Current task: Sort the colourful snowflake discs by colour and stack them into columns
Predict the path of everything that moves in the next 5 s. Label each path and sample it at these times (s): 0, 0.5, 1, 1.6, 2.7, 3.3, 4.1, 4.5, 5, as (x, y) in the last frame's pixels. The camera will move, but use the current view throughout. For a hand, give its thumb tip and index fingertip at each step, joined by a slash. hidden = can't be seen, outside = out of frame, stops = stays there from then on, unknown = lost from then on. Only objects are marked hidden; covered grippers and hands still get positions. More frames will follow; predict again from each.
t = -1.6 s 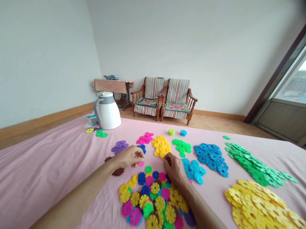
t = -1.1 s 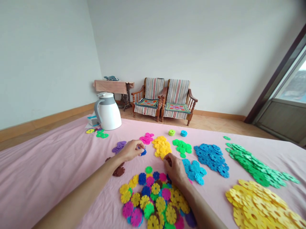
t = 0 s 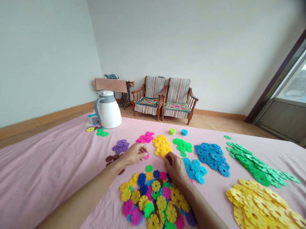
yellow snowflake disc: (136, 177) (136, 177) (135, 177) (140, 168) hidden hidden hidden hidden hidden
yellow snowflake disc: (125, 188) (125, 188) (125, 188) (125, 188) (125, 188) (125, 186) (123, 184) (155, 151) hidden
left hand: (147, 155)/(147, 154) (143, 150)/(144, 148) (134, 184)/(137, 176) (139, 171)/(139, 169) (121, 190)/(132, 182) (129, 182)/(134, 179) (127, 181)/(130, 182) (153, 151)/(155, 150) (133, 176)/(135, 174)

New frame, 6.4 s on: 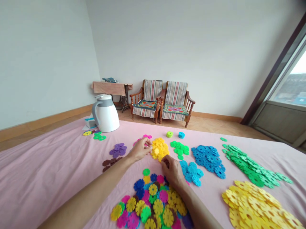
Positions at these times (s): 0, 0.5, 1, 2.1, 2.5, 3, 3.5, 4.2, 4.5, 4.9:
pile of mixed-colour snowflake discs: (152, 203) (152, 205) (161, 202) (160, 199) (157, 194) (156, 192) (151, 194) stops
left hand: (154, 149)/(152, 147) outside/(140, 182) (155, 203)/(158, 174) outside/(181, 207) outside/(188, 207) (189, 213)/(184, 202) (169, 204)/(165, 192) (153, 176)/(154, 166) (152, 178)/(154, 166) (151, 175)/(154, 165)
right hand: (165, 163)/(163, 165) (165, 163)/(163, 165) (164, 162)/(162, 164) (183, 147)/(179, 152) (195, 147)/(189, 151) (191, 148)/(186, 153) (163, 161)/(164, 170) (156, 160)/(151, 162) (159, 156)/(154, 157) (159, 156)/(155, 155)

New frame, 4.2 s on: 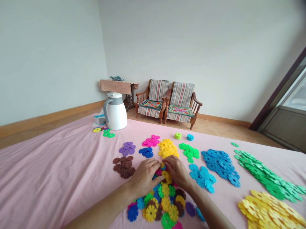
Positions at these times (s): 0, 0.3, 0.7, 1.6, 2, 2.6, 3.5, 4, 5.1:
yellow snowflake disc: hidden hidden hidden (167, 177) (167, 177) (167, 175) (172, 178) (171, 160) hidden
left hand: (164, 178)/(164, 167) (163, 179)/(165, 167) (162, 177)/(164, 166) (156, 172)/(160, 165) (155, 172)/(161, 165) (153, 171)/(160, 167) (154, 172)/(161, 167) (154, 171)/(160, 168) (153, 164)/(156, 167)
right hand: (166, 162)/(161, 163) (169, 157)/(163, 158) (169, 157)/(164, 156) (171, 160)/(170, 163) (170, 162)/(170, 165) (167, 177)/(167, 173) (173, 182)/(173, 174) (175, 163)/(174, 164) (161, 169)/(158, 169)

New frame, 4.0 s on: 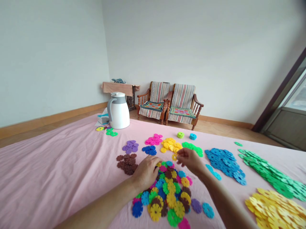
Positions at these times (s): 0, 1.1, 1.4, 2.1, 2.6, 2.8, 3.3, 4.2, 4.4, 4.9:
yellow snowflake disc: (158, 164) (161, 163) (169, 152) hidden hidden hidden hidden hidden hidden hidden
pink snowflake disc: hidden hidden (154, 160) (158, 145) (160, 138) (158, 138) hidden hidden hidden hidden
left hand: (158, 167)/(164, 165) (157, 161)/(160, 163) (157, 160)/(160, 161) unknown
right hand: (179, 160)/(178, 161) (165, 165)/(162, 165) (172, 157)/(170, 163) (174, 157)/(174, 164) (174, 157)/(174, 165) (174, 157)/(174, 164) (175, 158)/(174, 164) (169, 168)/(169, 171) (175, 169)/(175, 169) (175, 179)/(172, 172)

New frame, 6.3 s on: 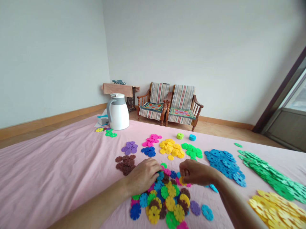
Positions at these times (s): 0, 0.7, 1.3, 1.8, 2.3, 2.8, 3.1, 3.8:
yellow snowflake disc: (185, 200) (183, 197) (183, 195) (184, 189) (183, 185) (180, 158) hidden hidden
right hand: (185, 177)/(184, 178) (189, 204)/(183, 198) (185, 195)/(179, 192) (187, 185)/(182, 184) (185, 182)/(183, 180) (180, 159)/(180, 163) (178, 168)/(178, 172) (177, 167)/(176, 171)

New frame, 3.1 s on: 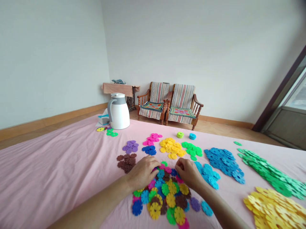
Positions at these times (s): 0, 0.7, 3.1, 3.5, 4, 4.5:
pink snowflake disc: hidden (163, 169) hidden (149, 140) (144, 141) (144, 141)
dark blue snowflake disc: hidden hidden (144, 164) (144, 164) (144, 164) (147, 157)

